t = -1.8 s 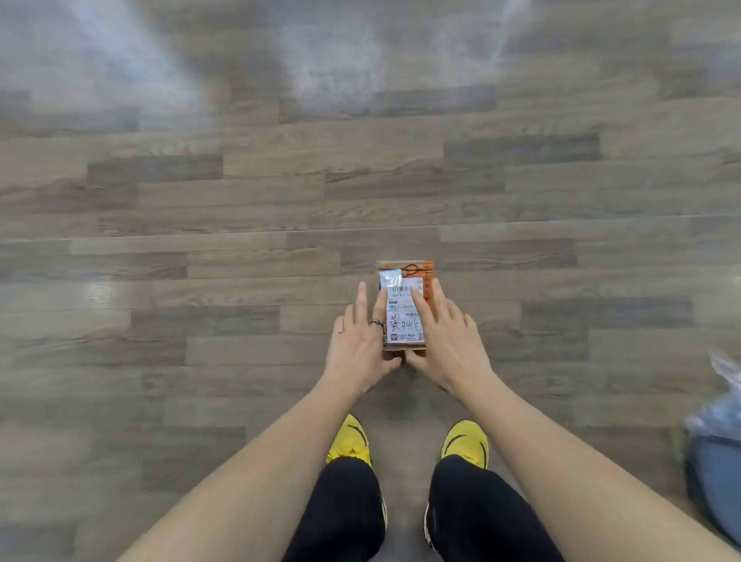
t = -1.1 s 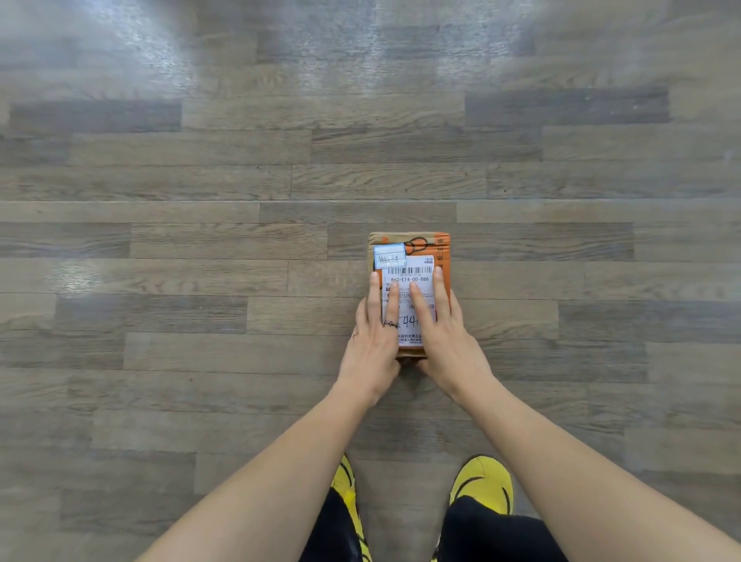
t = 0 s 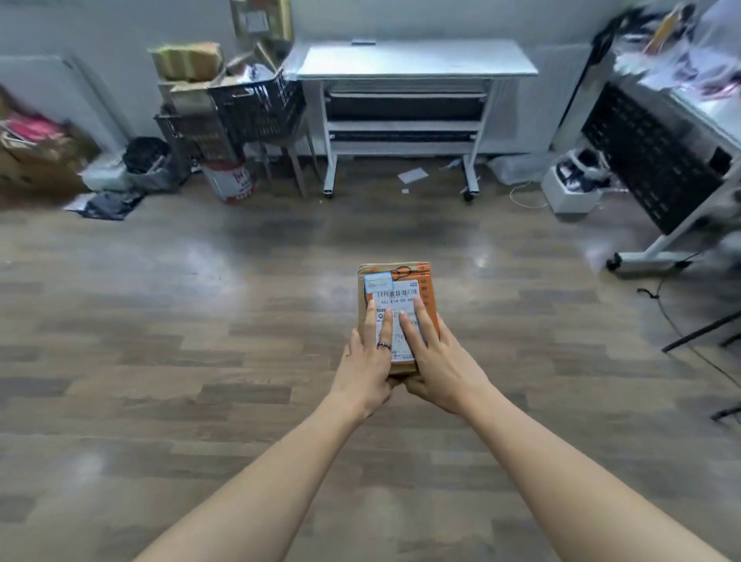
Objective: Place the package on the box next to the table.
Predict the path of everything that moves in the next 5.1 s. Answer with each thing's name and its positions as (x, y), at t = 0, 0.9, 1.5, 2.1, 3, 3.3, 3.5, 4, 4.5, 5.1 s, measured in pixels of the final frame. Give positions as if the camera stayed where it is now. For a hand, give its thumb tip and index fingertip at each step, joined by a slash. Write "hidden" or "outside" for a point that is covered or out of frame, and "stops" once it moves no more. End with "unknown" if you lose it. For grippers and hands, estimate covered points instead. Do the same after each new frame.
small cardboard package with orange tape: (396, 316) (399, 100) (384, 58) (355, 25) (335, 26) (321, 26) (310, 31) (278, 46) (260, 74) (248, 90)
left hand: (400, 371)/(386, 306) (419, 127)/(390, 55) (375, 69)/(374, 14) (346, 28)/outside (327, 13)/outside (309, 11)/outside (299, 12)/outside (272, 17)/outside (246, 38)/(244, 18) (236, 53)/(228, 34)
right hand: (404, 376)/(405, 309) (408, 132)/(413, 59) (390, 67)/(391, 13) (356, 21)/outside (336, 12)/outside (319, 9)/outside (306, 10)/outside (278, 21)/outside (258, 42)/(252, 21) (241, 53)/(234, 31)

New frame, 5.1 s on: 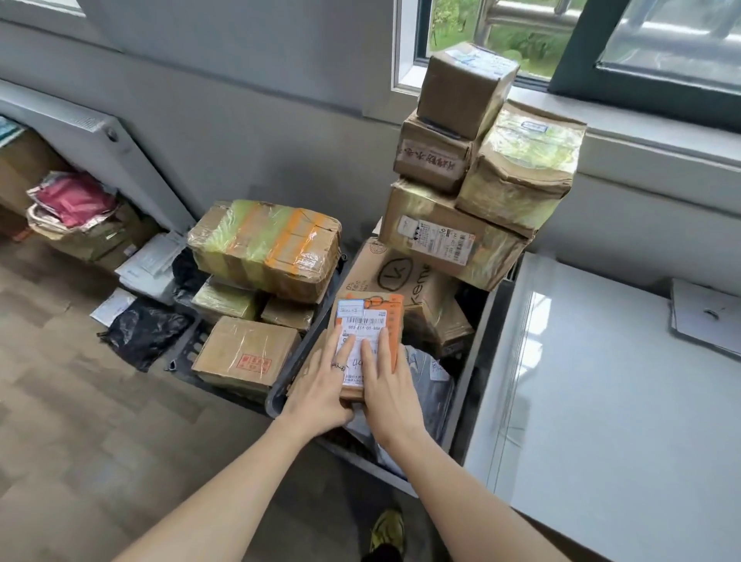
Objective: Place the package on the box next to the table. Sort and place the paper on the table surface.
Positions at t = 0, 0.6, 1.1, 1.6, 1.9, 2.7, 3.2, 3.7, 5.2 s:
small cardboard package with orange tape: (366, 344) (342, 337) (340, 328) (342, 331) (326, 331) (297, 344) (297, 344) (297, 344) hidden
white paper card marked 已完成: (709, 317) (709, 317) (709, 317) (709, 317) (709, 317) (709, 317) (709, 317) (705, 319) outside
left hand: (352, 409)/(350, 330) (327, 394)/(320, 324) (304, 379)/(316, 313) (323, 384)/(314, 318) (360, 369)/(347, 300) (703, 351)/(674, 299) (692, 327)/(678, 315) (675, 318)/(664, 318) outside
right hand: (365, 401)/(368, 337) (332, 389)/(340, 334) (331, 374)/(332, 323) (332, 383)/(335, 331) (359, 367)/(362, 305) (711, 347)/outside outside (715, 329)/outside outside

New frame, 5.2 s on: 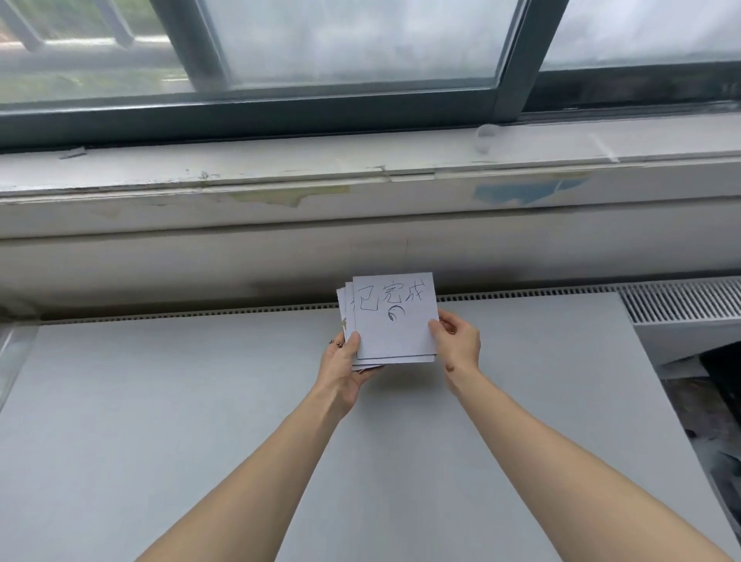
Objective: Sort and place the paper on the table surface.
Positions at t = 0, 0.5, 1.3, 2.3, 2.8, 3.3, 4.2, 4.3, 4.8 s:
white paper card marked 已完成: (395, 315) (423, 309) (554, 322) stops
white paper card marked 待处理: hidden hidden (454, 329) (437, 329) (384, 333) (374, 335) (364, 340) stops
white paper card marked 处理中: hidden hidden hidden hidden (326, 348) (279, 358) (275, 362) (274, 361) (220, 363)
left hand: (359, 334)/(364, 324) (388, 326)/(392, 316) (441, 339)/(441, 327) (419, 342)/(418, 330) (313, 360)/(324, 350) (240, 373)/(250, 365) (235, 377)/(245, 371) (230, 375)/(240, 368) (169, 380)/(174, 371)
right hand: (433, 325)/(430, 315) (460, 322)/(455, 313) (599, 331)/(592, 322) (477, 324)/(487, 321) (415, 330)/(414, 325) (398, 332)/(404, 330) (374, 323)/(381, 323) (336, 330)/(347, 331) (246, 361)/(242, 373)

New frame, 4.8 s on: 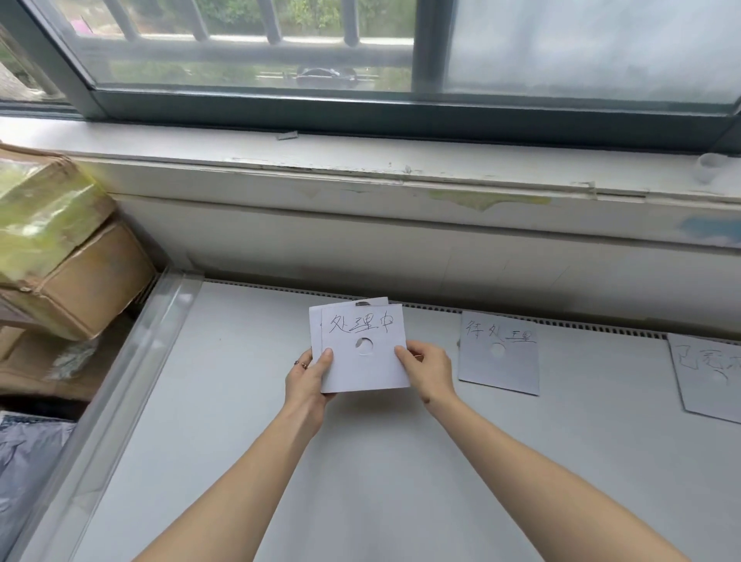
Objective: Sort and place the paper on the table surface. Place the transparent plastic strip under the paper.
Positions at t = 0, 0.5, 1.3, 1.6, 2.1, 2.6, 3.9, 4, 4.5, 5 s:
white paper card marked 处理中: (364, 346) (307, 328) (322, 330) stops
white paper card marked 异常: hidden (245, 329) (227, 329) (222, 326) (211, 323) (200, 330) (198, 315) stops
bunch of transparent plastic strips: (116, 417) (116, 417) (116, 417) (116, 417) (116, 417) (108, 404) (95, 401) (91, 399) (60, 432) (45, 473)
left hand: (331, 353)/(330, 345) (223, 333)/(231, 330) (188, 335)/(197, 333) (182, 333)/(191, 329) (135, 326)/(131, 321) (119, 373)/(125, 357) (96, 391)/(108, 374) (99, 385)/(109, 384) (53, 399)/(102, 401) (56, 432)/(85, 427)
right hand: (399, 350)/(395, 361) (331, 331)/(337, 328) (347, 324)/(356, 320) (261, 318)/(264, 320) (239, 325)/(239, 324) (233, 336)/(220, 346) (125, 346)/(154, 348) (85, 382)/(134, 378) (102, 425)/(100, 428) (90, 440)/(104, 427)

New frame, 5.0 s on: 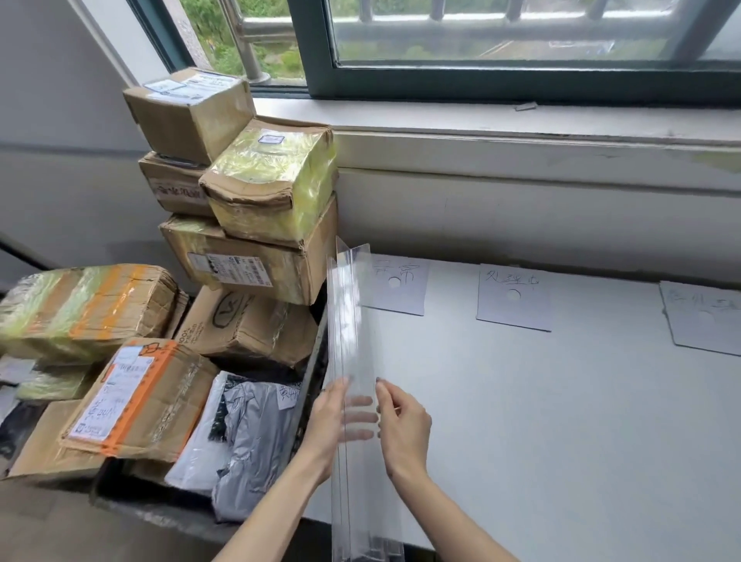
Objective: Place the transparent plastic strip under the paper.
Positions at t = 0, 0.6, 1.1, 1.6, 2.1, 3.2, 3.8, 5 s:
white paper card marked 异常: (395, 285) (395, 285) (395, 285) (395, 285) (395, 285) (395, 285) (395, 282) (418, 292)
bunch of transparent plastic strips: (358, 411) (320, 451) (275, 471) (259, 458) (255, 454) (255, 457) (304, 434) (308, 429)
transparent plastic strip: hidden hidden (332, 426) (339, 405) (335, 383) (337, 386) (341, 370) (341, 370)
left hand: (350, 377)/(359, 377) (320, 411)/(328, 394) (270, 453)/(281, 435) (253, 459)/(267, 443) (253, 456)/(264, 436) (250, 465)/(267, 446) (295, 470)/(310, 445) (299, 476)/(312, 446)
right hand: (380, 385)/(377, 376) (302, 504)/(350, 458) (307, 436)/(351, 412) (326, 389)/(362, 381) (318, 385)/(350, 369) (334, 408)/(345, 378) (372, 321)/(391, 293) (387, 333)/(415, 307)

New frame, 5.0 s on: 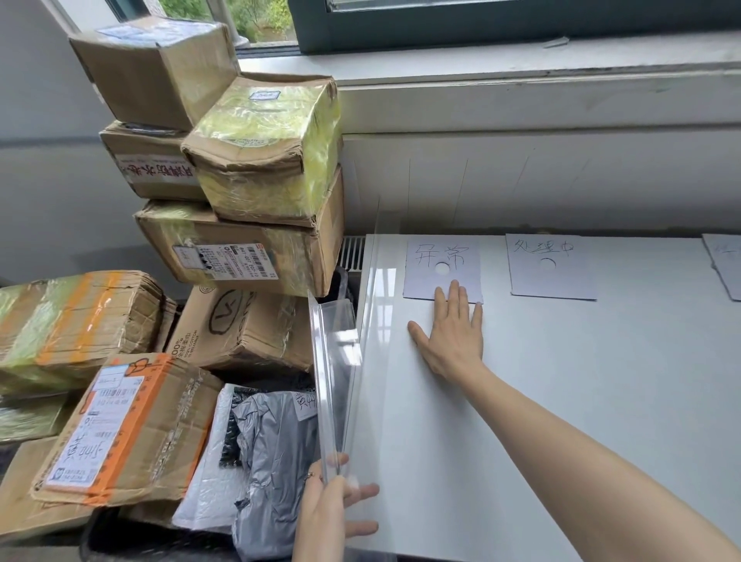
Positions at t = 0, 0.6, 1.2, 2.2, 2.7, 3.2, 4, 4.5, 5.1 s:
white paper card marked 异常: (442, 270) (428, 268) stops
bunch of transparent plastic strips: (344, 440) (342, 443) (416, 414) (457, 401) (446, 394) (453, 385) (507, 363) (543, 340) (679, 363)
transparent plastic strip: hidden hidden hidden (555, 338) (508, 338) (515, 344) (526, 357) stops
left hand: (341, 499)/(353, 461) (337, 500)/(351, 466) (414, 407)/(426, 409) (456, 378)/(466, 391) (440, 378)/(451, 383) (445, 365)/(458, 371) (498, 331)/(506, 337) (532, 297)/(544, 311) (674, 312)/(660, 327)
right hand: (415, 319)/(442, 287) (397, 323)/(421, 287) (441, 402)/(451, 405) (561, 345)/(562, 303) (522, 344)/(526, 311) (522, 353)/(539, 333) (539, 308)/(554, 278) (597, 328)/(576, 341) (701, 396)/(698, 386)

